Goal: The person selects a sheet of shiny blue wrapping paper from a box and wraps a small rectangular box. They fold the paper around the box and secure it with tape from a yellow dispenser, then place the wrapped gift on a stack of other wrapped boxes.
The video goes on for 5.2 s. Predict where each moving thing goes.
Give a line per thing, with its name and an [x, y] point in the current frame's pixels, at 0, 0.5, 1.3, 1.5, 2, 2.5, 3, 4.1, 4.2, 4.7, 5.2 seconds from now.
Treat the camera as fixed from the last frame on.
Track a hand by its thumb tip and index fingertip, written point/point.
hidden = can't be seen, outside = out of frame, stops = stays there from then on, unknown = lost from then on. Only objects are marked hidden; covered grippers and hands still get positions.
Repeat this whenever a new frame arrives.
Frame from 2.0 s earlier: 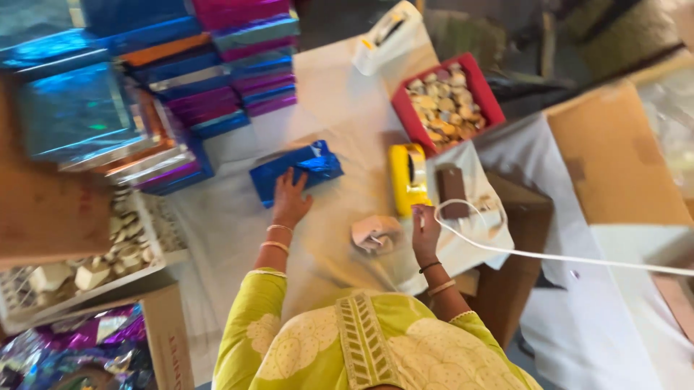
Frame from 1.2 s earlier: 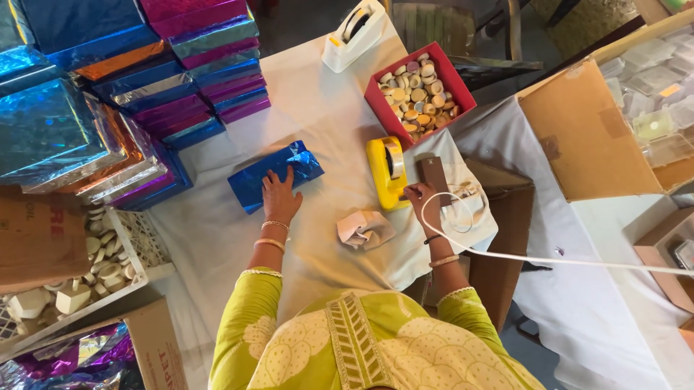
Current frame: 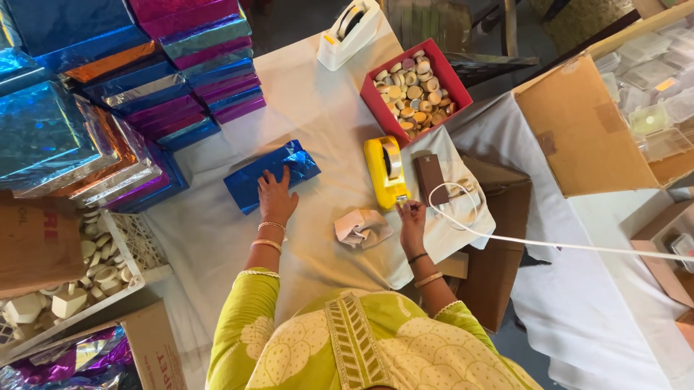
small box wrapped in shiny blue paper: [271, 175] [272, 176] [272, 177] [273, 179] [274, 179] [274, 179] [272, 180] [281, 177] [282, 177] [288, 178] [281, 169]
left hand: [296, 194]/[285, 165] [297, 196]/[285, 166] [294, 198]/[286, 168] [294, 199]/[287, 169] [296, 202]/[290, 178] [295, 202]/[290, 176] [293, 202]/[290, 176] [283, 178]/[266, 160] [284, 180]/[265, 161] [278, 178]/[263, 171] [277, 174]/[255, 153]
right hand: [406, 204]/[409, 201] [404, 206]/[405, 204] [366, 205]/[368, 201] [314, 182]/[315, 180] [278, 164]/[278, 162] [275, 165]/[276, 162] [275, 164]/[274, 144] [315, 195]/[319, 191] [309, 191]/[319, 183] [298, 168]/[304, 154] [292, 172]/[289, 149]

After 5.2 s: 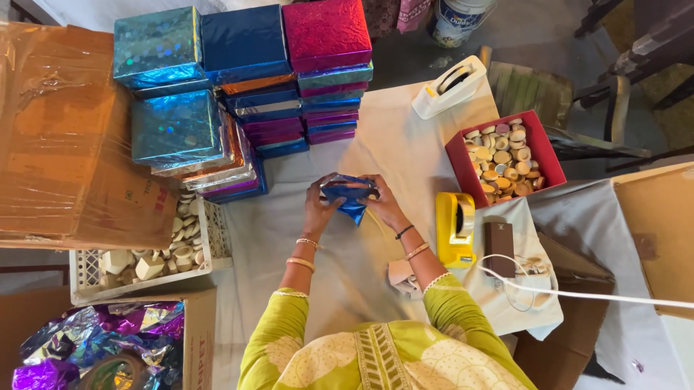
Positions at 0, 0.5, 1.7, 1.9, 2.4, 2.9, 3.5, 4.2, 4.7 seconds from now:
left hand: [344, 199]/[330, 175] [345, 189]/[337, 183] [345, 187]/[344, 177] [343, 186]/[342, 179] [334, 184]/[323, 176] [331, 192]/[328, 189] [336, 195]/[335, 189] [333, 193]/[333, 191] [337, 200]/[340, 190]
right hand: [358, 200]/[361, 179] [359, 192]/[364, 182] [357, 192]/[361, 183] [352, 192]/[355, 186] [352, 195]/[349, 185] [352, 200]/[339, 191] [353, 194]/[350, 181] stops

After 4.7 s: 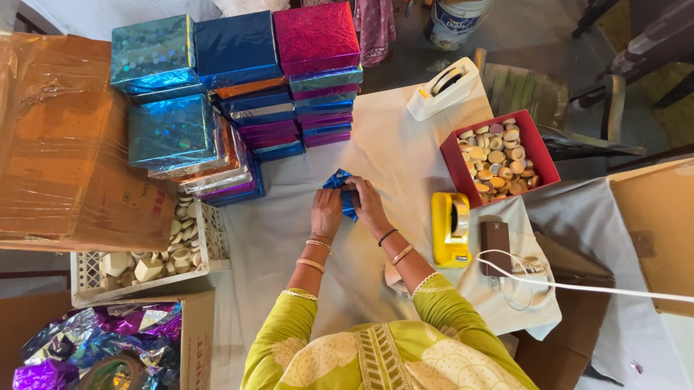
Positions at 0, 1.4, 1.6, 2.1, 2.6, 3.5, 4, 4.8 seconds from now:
left hand: [336, 200]/[338, 190] [349, 212]/[345, 191] [349, 212]/[345, 192] [348, 211]/[345, 190] [349, 210]/[343, 188] [330, 184]/[332, 176] [329, 187]/[335, 183] [334, 188]/[335, 185]
right hand: [355, 195]/[348, 180] [346, 178]/[342, 173] [333, 181]/[335, 172] [366, 169]/[370, 169] [354, 187]/[355, 178] [355, 182]/[350, 173] [356, 184]/[352, 179] [350, 188]/[349, 182]

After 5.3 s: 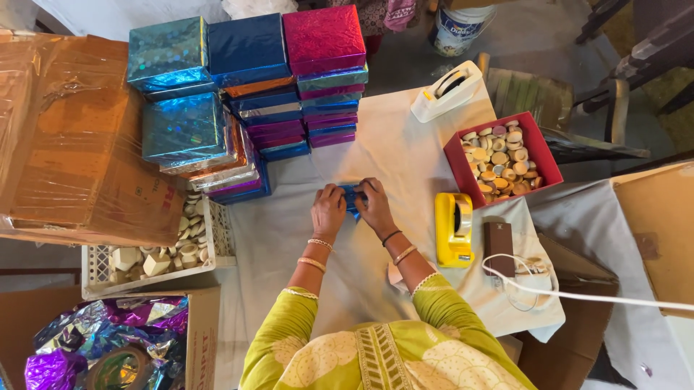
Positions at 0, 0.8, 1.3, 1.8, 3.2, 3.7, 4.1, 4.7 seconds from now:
right hand: [359, 197]/[357, 189] [359, 200]/[353, 187] [357, 201]/[358, 192] [462, 251]/[472, 247] [465, 252]/[472, 251] [467, 259]/[468, 259] [461, 263]/[465, 264] [383, 209]/[388, 209]

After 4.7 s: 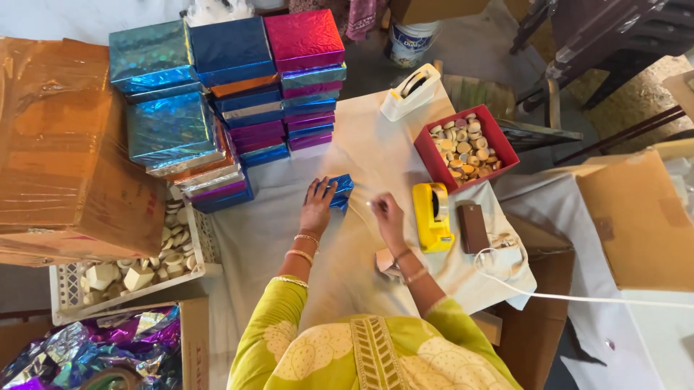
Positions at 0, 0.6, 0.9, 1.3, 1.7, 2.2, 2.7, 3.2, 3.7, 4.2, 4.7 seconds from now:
right hand: [372, 203]/[376, 203] [342, 179]/[345, 179] [340, 181]/[344, 178] [338, 183]/[344, 171] [340, 182]/[356, 174] [342, 177]/[352, 177] [418, 232]/[418, 234] [452, 235]/[460, 231] [450, 229]/[452, 228] stops

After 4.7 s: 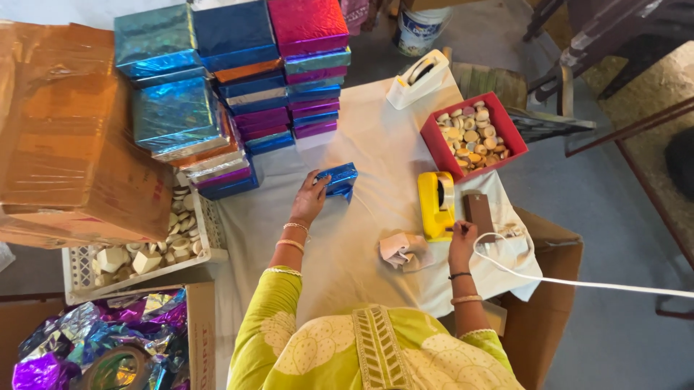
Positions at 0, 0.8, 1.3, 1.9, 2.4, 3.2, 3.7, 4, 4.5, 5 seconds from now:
left hand: [325, 188]/[330, 177] [324, 188]/[329, 177] [323, 188]/[328, 177] [324, 188]/[329, 177] [324, 189]/[329, 176] [323, 191]/[327, 180] [324, 189]/[323, 179] [316, 186]/[308, 179] [325, 203]/[317, 199] [331, 187]/[317, 159]
right hand: [457, 222]/[459, 221] [455, 234]/[459, 234] [451, 235]/[453, 235] [436, 243]/[439, 243] [344, 179]/[346, 178] [331, 172]/[330, 159] [330, 174]/[340, 161] [371, 187]/[374, 190] [351, 186]/[358, 171] [349, 183]/[349, 161]

